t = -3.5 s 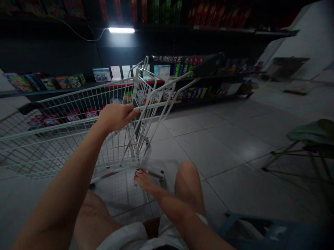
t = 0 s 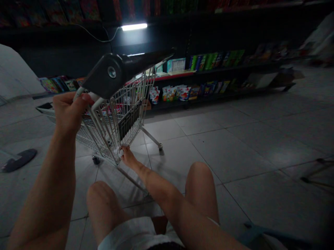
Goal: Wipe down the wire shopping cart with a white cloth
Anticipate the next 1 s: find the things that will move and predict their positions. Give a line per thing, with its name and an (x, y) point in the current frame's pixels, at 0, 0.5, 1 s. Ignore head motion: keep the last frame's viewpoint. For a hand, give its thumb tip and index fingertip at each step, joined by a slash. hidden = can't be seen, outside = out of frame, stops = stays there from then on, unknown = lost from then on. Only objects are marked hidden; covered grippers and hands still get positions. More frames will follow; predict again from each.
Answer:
white cloth: (119, 152) (124, 162) (128, 128)
left hand: (87, 95)/(88, 105) (98, 95)/(97, 105) (97, 97)/(98, 105)
right hand: (123, 155)/(119, 150) (126, 165)/(123, 159) (128, 128)/(126, 125)

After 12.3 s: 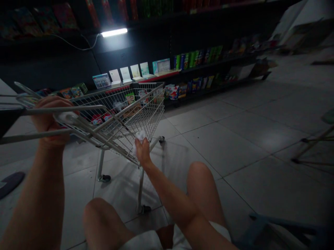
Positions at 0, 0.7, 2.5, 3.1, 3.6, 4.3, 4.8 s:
wire shopping cart: (117, 122) (108, 125) (105, 133) (105, 131) (105, 133) (104, 134) (99, 134)
white cloth: (139, 139) (139, 135) (131, 159) (117, 130) (111, 112) (134, 122) (132, 127)
left hand: (51, 139)/(76, 115) (56, 136)/(77, 116) (99, 119)/(94, 127) (99, 118)/(96, 127) (98, 122)/(95, 128) (84, 126)/(83, 129) (83, 126)/(83, 128)
right hand: (137, 140)/(137, 139) (134, 145)/(135, 140) (120, 157)/(120, 149) (116, 134)/(114, 131) (116, 123)/(110, 117) (134, 125)/(130, 120) (134, 131)/(130, 128)

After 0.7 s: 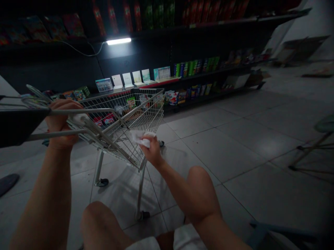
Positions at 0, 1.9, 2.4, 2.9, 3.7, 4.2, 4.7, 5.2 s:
wire shopping cart: (116, 126) (109, 135) (109, 133) (109, 135) (108, 135) (103, 136) (102, 138) (98, 141)
white cloth: (142, 138) (133, 161) (120, 132) (116, 115) (137, 125) (135, 130) (141, 109) (114, 118)
left hand: (71, 135)/(86, 117) (104, 121)/(98, 129) (104, 120)/(101, 129) (104, 124)/(99, 129) (90, 127)/(88, 131) (89, 127)/(88, 130) (87, 131)/(83, 136) (75, 135)/(71, 144)
right hand: (137, 147)/(137, 143) (122, 159)/(122, 151) (119, 136)/(117, 134) (120, 125)/(114, 119) (137, 128)/(132, 123) (137, 134)/(133, 131) (137, 103)/(140, 109) (108, 118)/(118, 120)

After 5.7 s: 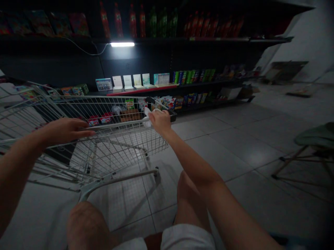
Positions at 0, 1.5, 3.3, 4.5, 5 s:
wire shopping cart: (94, 142) (99, 139) (98, 141) (92, 140) (79, 137)
white cloth: (148, 117) (176, 131) (160, 130) (148, 121) (132, 124)
left hand: (94, 133)/(87, 134) (129, 128)/(118, 135) (129, 127)/(120, 132) (104, 138)/(92, 141) (84, 134)/(76, 137)
right hand: (148, 114)/(151, 118) (176, 128)/(176, 129) (152, 138)/(150, 131) (150, 124)/(155, 126) (130, 128)/(134, 127)

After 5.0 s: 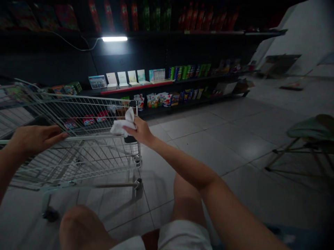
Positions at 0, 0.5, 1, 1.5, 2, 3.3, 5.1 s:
wire shopping cart: (68, 139) (60, 140) (58, 138) (57, 138) (61, 136) (75, 135) (77, 134)
white cloth: (124, 124) (113, 135) (116, 139) (130, 128) (106, 139) (133, 157) (136, 149)
left hand: (72, 136)/(65, 139) (105, 151)/(96, 147) (99, 139)/(92, 150) (108, 152)/(96, 151) (111, 153)/(99, 148) (113, 161)/(112, 151) (113, 159)/(112, 155)
right hand: (121, 127)/(126, 126) (112, 141)/(113, 136) (114, 150)/(112, 143) (125, 139)/(121, 137) (107, 142)/(111, 143) (129, 159)/(127, 158) (128, 149)/(126, 147)

